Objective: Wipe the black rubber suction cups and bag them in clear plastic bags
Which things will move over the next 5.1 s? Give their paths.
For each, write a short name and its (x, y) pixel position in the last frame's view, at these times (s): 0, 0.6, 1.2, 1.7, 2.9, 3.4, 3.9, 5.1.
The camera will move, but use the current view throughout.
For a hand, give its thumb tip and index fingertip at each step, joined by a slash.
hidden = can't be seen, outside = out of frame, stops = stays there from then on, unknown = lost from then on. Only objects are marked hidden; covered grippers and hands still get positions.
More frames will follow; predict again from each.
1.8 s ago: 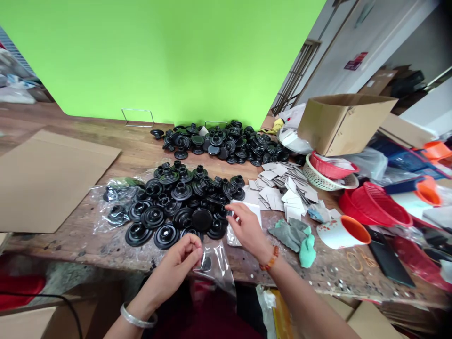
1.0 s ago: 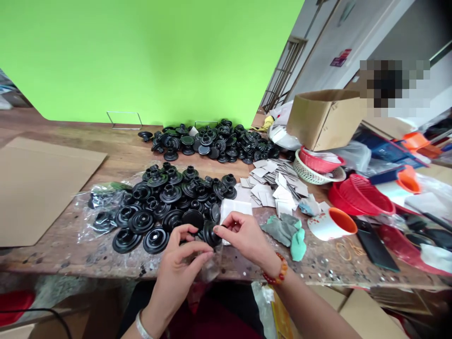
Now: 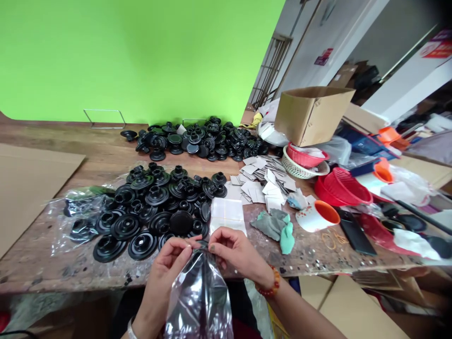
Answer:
black rubber suction cup: (203, 256) (244, 189) (258, 186) stops
clear plastic bag: (200, 297) (242, 192) (258, 187) stops
black rubber suction cup: (210, 188) (210, 188) (210, 188) (210, 188) (210, 188) (210, 188) (196, 205) (203, 254)
clear plastic bag: hidden hidden (226, 224) (228, 235) (204, 291) (198, 272) (196, 256) (204, 281)
clear plastic bag: hidden hidden hidden hidden hidden (171, 295) (178, 296) (184, 303)
left hand: (191, 249)/(191, 255) (185, 240)/(185, 234) (196, 248)/(197, 247) (219, 254)/(222, 240) (193, 243)/(191, 259) (188, 246)/(187, 255) (200, 251)/(207, 253) (193, 240)/(195, 246)
right hand: (209, 246)/(212, 249) (264, 183)/(263, 186) (237, 226)/(234, 231) (237, 226)/(237, 233) (199, 249)/(204, 268) (216, 199)/(208, 198) (204, 208)/(202, 199) (214, 238)/(214, 243)

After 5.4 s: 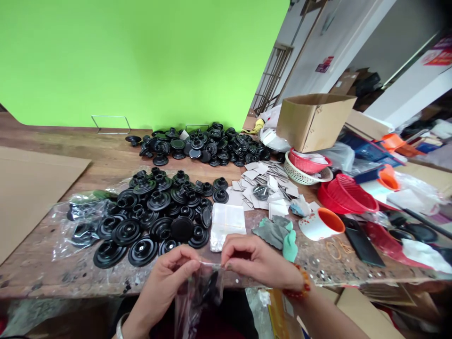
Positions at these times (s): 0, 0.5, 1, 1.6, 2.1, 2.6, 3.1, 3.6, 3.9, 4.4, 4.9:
black rubber suction cup: (209, 287) (272, 202) (273, 207) stops
clear plastic bag: (205, 290) (274, 200) (273, 205) stops
black rubber suction cup: (220, 196) (220, 196) (220, 196) (220, 196) (204, 199) (201, 257) (201, 267) (215, 270) (240, 192) (243, 191) (243, 191)
clear plastic bag: (185, 315) (196, 299) (199, 267) (196, 290) (194, 275) (201, 303) (200, 299) (212, 276) (244, 192) stops
clear plastic bag: hidden hidden hidden hidden hidden hidden hidden hidden hidden (228, 229) (228, 242)
left hand: (197, 253)/(197, 258) (181, 235)/(189, 236) (191, 245)/(187, 229) (176, 248)/(175, 266) (195, 260)/(201, 267) (196, 252)/(196, 257) (195, 248)/(192, 256) (198, 254)/(194, 250) (193, 249)/(191, 245) (199, 247)/(196, 246) (221, 265)/(223, 247)
right hand: (226, 261)/(225, 267) (282, 195)/(283, 193) (201, 244)/(199, 252) (209, 218)/(208, 238) (210, 203)/(208, 196) (205, 242)/(202, 247) (208, 254)/(213, 257) (225, 249)/(225, 253) (257, 187)/(259, 191) (233, 231)/(232, 235) (233, 229)/(233, 235)

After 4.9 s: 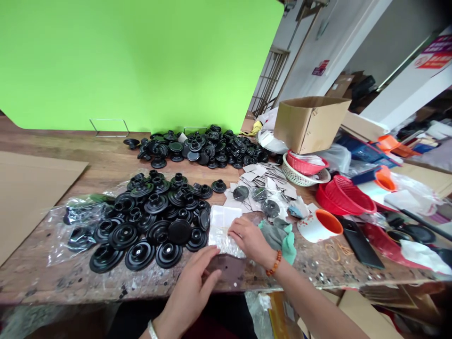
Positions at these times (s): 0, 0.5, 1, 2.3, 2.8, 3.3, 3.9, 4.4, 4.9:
black rubber suction cup: (218, 186) (218, 186) (216, 183) (223, 225) (223, 225) (221, 225) (204, 236) (200, 254) (199, 254)
clear plastic bag: (226, 245) (197, 275) (187, 266) (198, 308) (203, 308) (210, 301) (218, 278) (206, 285) (208, 288)
clear plastic bag: hidden hidden hidden hidden hidden (167, 320) (188, 316) (183, 303) (189, 314)
left hand: (218, 268)/(220, 250) (198, 243)/(201, 240) (184, 255)/(177, 250) (195, 260)/(184, 279) (189, 257)/(184, 279) (191, 267)/(188, 274) (204, 265)/(204, 271) (194, 251)/(192, 260) (193, 257)/(192, 264)
right hand: (231, 232)/(231, 238) (203, 277)/(204, 277) (219, 185)/(215, 184) (200, 277)/(202, 276) (207, 260)/(204, 274) (221, 235)/(217, 238) (209, 239)/(218, 234) (206, 257)/(204, 243) (208, 259)/(212, 261)

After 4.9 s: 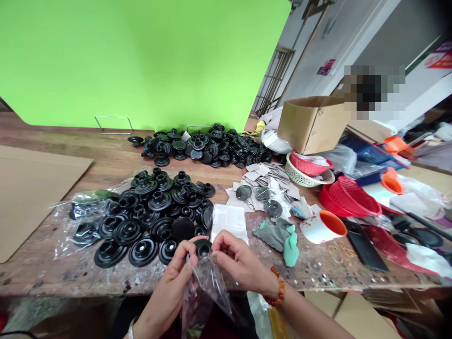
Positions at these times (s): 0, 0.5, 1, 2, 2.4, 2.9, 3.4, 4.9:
black rubber suction cup: (203, 251) (204, 258) (205, 263) (206, 262) (212, 272) (214, 285) (263, 209) (260, 210)
clear plastic bag: (212, 285) (216, 286) (214, 283) (208, 284) (216, 296) (214, 289) (265, 204) (261, 208)
clear plastic bag: (192, 311) (200, 318) (200, 320) (201, 320) (199, 312) (196, 303) (194, 295) (192, 304)
left hand: (197, 254)/(195, 261) (198, 253)/(199, 259) (195, 255)/(200, 254) (195, 248)/(190, 256) (202, 251)/(199, 260) (206, 261)/(203, 268) (187, 242)/(185, 247) (177, 263)/(176, 279)
right hand: (212, 257)/(215, 259) (214, 250)/(215, 258) (216, 250)/(217, 258) (214, 244)/(214, 246) (222, 246)/(213, 250) (226, 258)/(225, 273) (274, 199)/(275, 202) (195, 291)/(197, 281)

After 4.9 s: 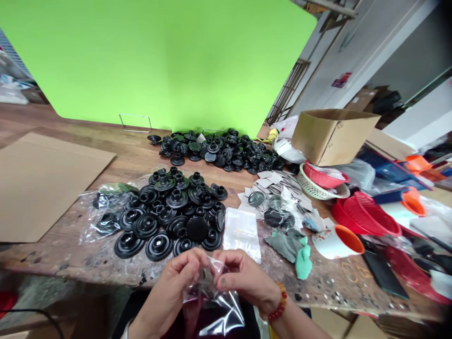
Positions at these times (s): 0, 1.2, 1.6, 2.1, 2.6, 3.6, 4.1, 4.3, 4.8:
black rubber suction cup: (220, 219) (226, 240) (227, 269) (220, 268) (223, 297) (269, 196) (265, 193) stops
clear plastic bag: (214, 301) (225, 269) (215, 296) (219, 293) (222, 297) (271, 196) stops
clear plastic bag: hidden hidden hidden hidden hidden hidden (238, 233) (237, 234) (233, 262)
left hand: (200, 260)/(197, 275) (222, 261)/(225, 266) (224, 256)/(223, 262) (219, 246)/(216, 250) (224, 277)/(221, 284) (223, 270)/(220, 271) (218, 263)/(216, 264) (218, 263)/(220, 261) (213, 250)/(235, 246)
right hand: (217, 289)/(217, 280) (236, 230)/(232, 228) (228, 252)/(227, 251) (230, 264)/(233, 267) (241, 279)/(229, 278) (277, 195)/(279, 198) (237, 235)/(236, 240) (235, 236)/(236, 238) (235, 272)/(231, 279)

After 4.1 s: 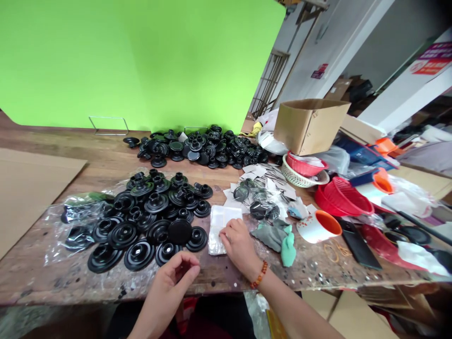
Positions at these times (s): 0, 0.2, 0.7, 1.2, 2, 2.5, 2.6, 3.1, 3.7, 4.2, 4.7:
clear plastic bag: (223, 231) (222, 232) (212, 263) (225, 296) outside (198, 258) (197, 253) (205, 269) (202, 292) (180, 317) (159, 308)
left hand: (199, 265)/(198, 266) (200, 265)/(202, 262) (192, 253)/(218, 245) (196, 260)/(206, 258) outside (202, 261)/(199, 268) (202, 265)/(196, 274) (190, 252)/(194, 248) (197, 271)/(195, 278) (172, 276)/(170, 295) (155, 299)/(154, 303)
right hand: (223, 233)/(221, 238) (220, 234)/(222, 236) (214, 273)/(210, 280) (199, 279)/(195, 284) (227, 259)/(216, 264) (208, 252)/(207, 244) (201, 256)/(204, 249) (214, 276)/(224, 278) (203, 269)/(201, 268) (193, 289)/(194, 279) (157, 249)/(161, 238)

